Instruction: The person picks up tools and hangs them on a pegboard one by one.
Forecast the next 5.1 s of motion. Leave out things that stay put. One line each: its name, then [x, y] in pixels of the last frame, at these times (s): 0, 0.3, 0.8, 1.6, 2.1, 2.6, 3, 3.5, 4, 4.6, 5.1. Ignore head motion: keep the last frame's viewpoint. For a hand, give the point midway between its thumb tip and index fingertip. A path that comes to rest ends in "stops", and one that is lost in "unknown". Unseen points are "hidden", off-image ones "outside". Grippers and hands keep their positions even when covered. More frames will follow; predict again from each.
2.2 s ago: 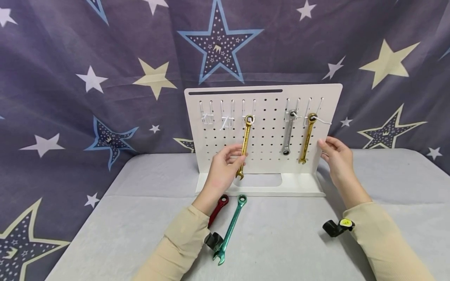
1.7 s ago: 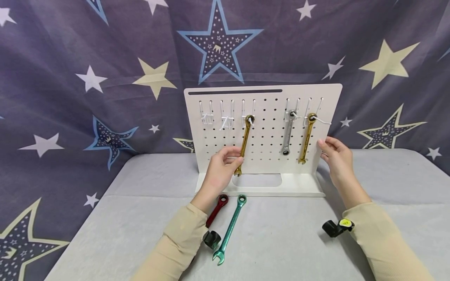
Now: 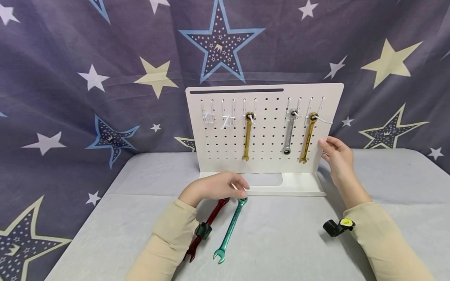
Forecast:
green combination wrench: [231, 228] [231, 228] [232, 228] [234, 228] [233, 222] [235, 210] [236, 205] [233, 189] [232, 175] [229, 162] [223, 156]
left hand: [242, 192] [238, 201] [234, 207] [238, 217] [237, 214] [244, 200] [246, 194] [245, 179] [238, 160] [230, 147] [222, 143]

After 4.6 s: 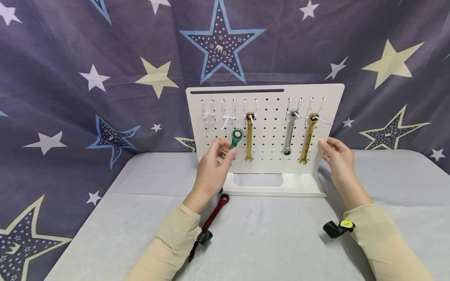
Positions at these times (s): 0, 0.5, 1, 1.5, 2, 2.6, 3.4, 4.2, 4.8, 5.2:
green combination wrench: [229, 162] [223, 157] [219, 157] [221, 157] [222, 153] [224, 148] [228, 143] [230, 140] stops
left hand: [230, 148] [222, 143] [217, 142] [219, 141] [221, 137] [222, 140] [224, 136] [221, 140] [218, 164] [215, 186]

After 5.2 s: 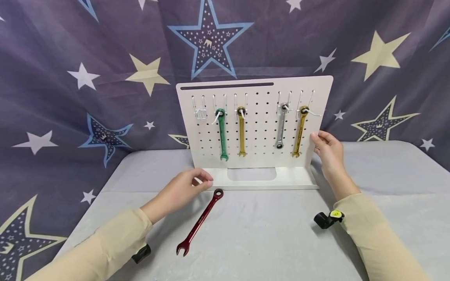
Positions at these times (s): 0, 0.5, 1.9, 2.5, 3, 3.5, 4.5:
red combination wrench: [200, 222] [199, 221] [198, 217] [199, 212] [192, 193] [190, 167] [192, 145]
left hand: [208, 182] [204, 204] [206, 208] [210, 198] [202, 176] [191, 153] [193, 131]

